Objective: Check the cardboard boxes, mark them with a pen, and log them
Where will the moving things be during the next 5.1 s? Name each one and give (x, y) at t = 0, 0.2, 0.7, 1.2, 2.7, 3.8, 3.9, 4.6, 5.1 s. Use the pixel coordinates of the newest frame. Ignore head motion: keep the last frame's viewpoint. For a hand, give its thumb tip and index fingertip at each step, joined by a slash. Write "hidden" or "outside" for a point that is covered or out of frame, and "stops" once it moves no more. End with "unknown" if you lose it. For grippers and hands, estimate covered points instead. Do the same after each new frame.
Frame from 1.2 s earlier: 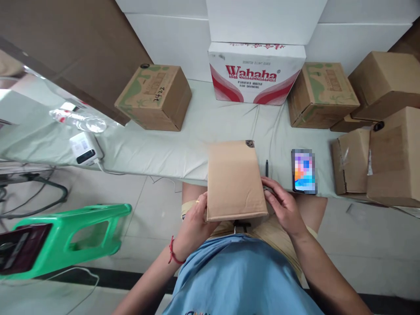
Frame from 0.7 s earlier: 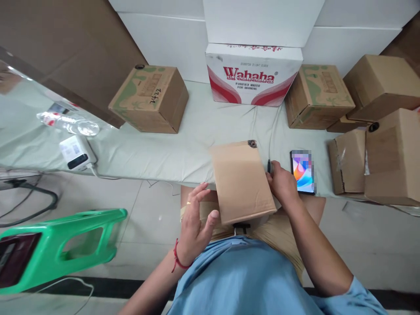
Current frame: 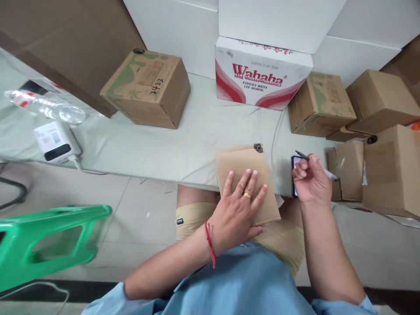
pen with black tip: (316, 165) (295, 158) (282, 151) (282, 153) (284, 156) (276, 165) stops
black smartphone: (297, 173) (297, 173) (297, 173) (297, 173) (297, 173) (301, 172) (302, 172) (289, 165) (273, 157)
right hand: (311, 157)/(309, 162) (287, 142)/(284, 147) (266, 144)/(266, 146) (266, 149)/(265, 152) (269, 151)/(267, 154) (289, 180)/(310, 180) (289, 179)/(310, 179) (274, 173)/(296, 167) (252, 167)/(282, 157)

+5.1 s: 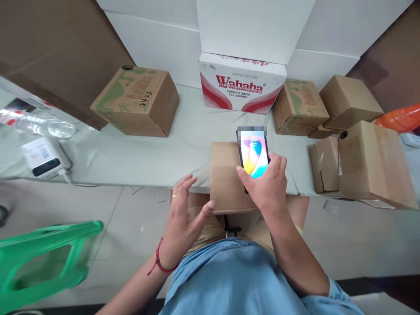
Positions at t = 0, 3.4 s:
black smartphone: (253, 156) (289, 175)
narrow taped cardboard box: (375, 164) (243, 187)
left hand: (210, 200)/(198, 179) (220, 218)/(224, 199)

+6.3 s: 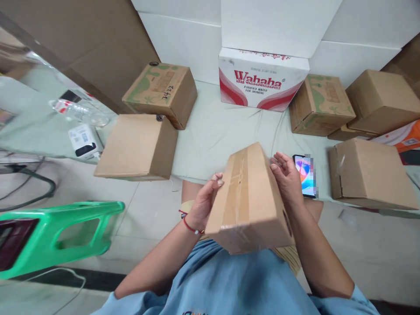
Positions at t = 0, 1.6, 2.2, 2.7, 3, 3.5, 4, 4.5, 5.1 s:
pen with black tip: hidden (278, 162) (304, 160) (294, 172) (289, 170) (299, 160) (277, 139) (275, 143) (276, 143)
narrow taped cardboard box: (249, 199) (218, 176) (197, 156) (260, 194) (261, 188) (260, 183) stops
left hand: (224, 182)/(222, 179) (201, 162)/(213, 163) (197, 173)/(183, 160) (240, 190)/(235, 181) (237, 198)/(245, 176) (261, 200)/(266, 187) (257, 197)/(266, 188) stops
right hand: (270, 164)/(273, 155) (282, 171)/(274, 164) (292, 153)/(298, 154) (283, 158)/(279, 166) (271, 166)/(279, 164) (294, 148)/(282, 150) (255, 141)/(258, 141) (257, 142)/(257, 144) (258, 144)/(258, 148)

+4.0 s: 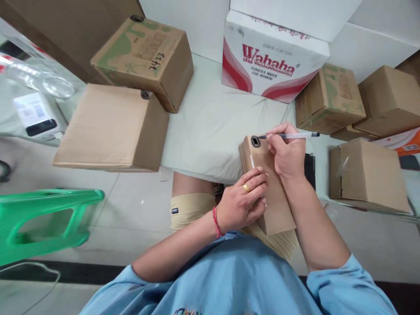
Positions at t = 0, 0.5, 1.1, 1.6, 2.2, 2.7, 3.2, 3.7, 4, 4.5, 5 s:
pen with black tip: (289, 136) (287, 139) (289, 139) (288, 137) (290, 138) (291, 143) (288, 143) (311, 149) (287, 166) (286, 162) (286, 162)
left hand: (261, 197)/(272, 189) (257, 197)/(272, 187) (257, 198)/(273, 186) (258, 197)/(274, 186) (257, 197)/(273, 187) (258, 198)/(272, 189) (257, 198)/(272, 188) (275, 222)/(272, 186) (278, 241)/(271, 186) (279, 234)/(275, 198) (285, 241)/(276, 192)
right hand: (265, 135)/(267, 136) (265, 136)/(265, 139) (266, 139)/(267, 144) (270, 135)/(269, 138) (273, 138)/(274, 141) (273, 141)/(275, 149) (270, 142)/(270, 148) (301, 140)/(296, 137) (291, 165)/(291, 154) (292, 179)/(309, 180) (295, 179)/(312, 176)

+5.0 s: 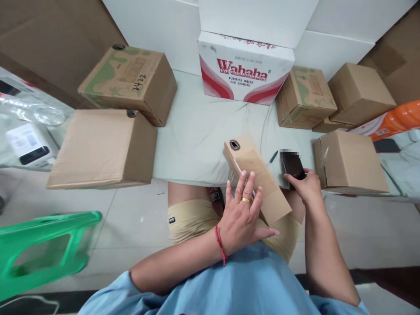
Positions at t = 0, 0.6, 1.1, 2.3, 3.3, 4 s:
black smartphone: (293, 166) (258, 150) (254, 153) (291, 167) stops
narrow taped cardboard box: (256, 179) (250, 179) (247, 175) (214, 151) (181, 107) (181, 107)
small cardboard box with clear tape: (349, 162) (349, 162) (349, 162) (349, 162) (345, 162) (353, 181)
left hand: (277, 234)/(263, 189) (263, 220)/(264, 192) (260, 217)/(263, 195) (205, 181)/(202, 179) (201, 173)/(201, 171) (204, 173)/(204, 169)
right hand: (284, 174)/(300, 170) (249, 171)/(270, 150) (244, 172)/(267, 151) (287, 171)/(303, 163) (368, 175)/(373, 175) (370, 203)/(354, 195)

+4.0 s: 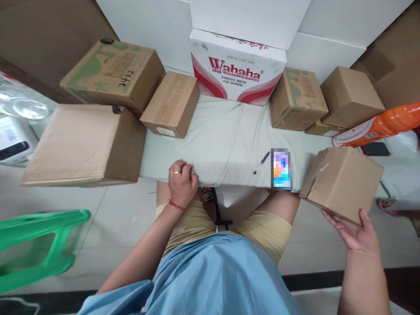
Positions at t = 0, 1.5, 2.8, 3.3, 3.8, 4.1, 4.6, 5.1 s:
small cardboard box with clear tape: (343, 184) (229, 184) (231, 188) (185, 203) (193, 179) (187, 181) (214, 174) (221, 167)
left hand: (194, 172)/(194, 169) (213, 219)/(208, 187) (177, 204)/(202, 191) unknown
right hand: (358, 206)/(343, 198) (252, 193)/(248, 179) (246, 214)/(246, 194) (226, 219)/(212, 204) (224, 194)/(233, 176) (228, 222)/(225, 195) (242, 205)/(246, 184) (240, 204)/(244, 209)

